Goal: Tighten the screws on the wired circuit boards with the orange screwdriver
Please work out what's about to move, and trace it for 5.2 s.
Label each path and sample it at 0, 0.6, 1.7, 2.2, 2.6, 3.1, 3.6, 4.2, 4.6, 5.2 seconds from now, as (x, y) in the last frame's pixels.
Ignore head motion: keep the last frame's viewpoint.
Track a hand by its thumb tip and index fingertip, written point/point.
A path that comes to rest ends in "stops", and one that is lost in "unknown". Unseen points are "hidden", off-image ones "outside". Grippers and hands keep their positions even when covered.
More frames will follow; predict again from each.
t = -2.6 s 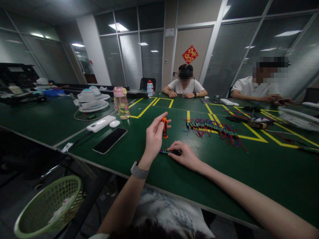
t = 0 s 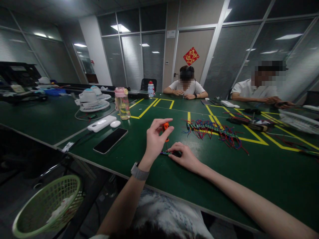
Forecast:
left hand: (173, 128)/(172, 119) (168, 125)/(174, 119) (172, 126)/(171, 118) (166, 124)/(170, 117) (169, 125)/(170, 117) (168, 124)/(172, 116) (167, 124)/(169, 114) (169, 126)/(172, 120) (167, 125)/(170, 119) (167, 124)/(169, 116)

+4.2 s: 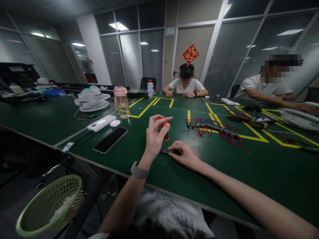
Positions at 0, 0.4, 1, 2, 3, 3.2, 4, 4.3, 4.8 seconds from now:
orange screwdriver: (166, 135) (166, 134) (166, 133) (157, 129) (153, 150) (153, 150) (154, 141) (156, 142) (157, 142)
small wired circuit board: (166, 152) (167, 152) (167, 152) (166, 152) (168, 152) (169, 151) (181, 154) (227, 157) (238, 157)
left hand: (168, 124)/(171, 118) (166, 124)/(170, 117) (166, 122)/(169, 114) (155, 119)/(153, 114) (164, 154)/(168, 153) (165, 155)/(170, 152) (165, 137)/(167, 136) (168, 139)/(169, 138) (168, 139)/(169, 138)
right hand: (170, 154)/(167, 152) (170, 153)/(167, 152) (170, 153)/(166, 151) (170, 153)/(168, 155) (172, 154)/(169, 158) (173, 152)/(171, 154) (185, 154)/(184, 155) (231, 159)/(230, 158) (242, 161)/(243, 159)

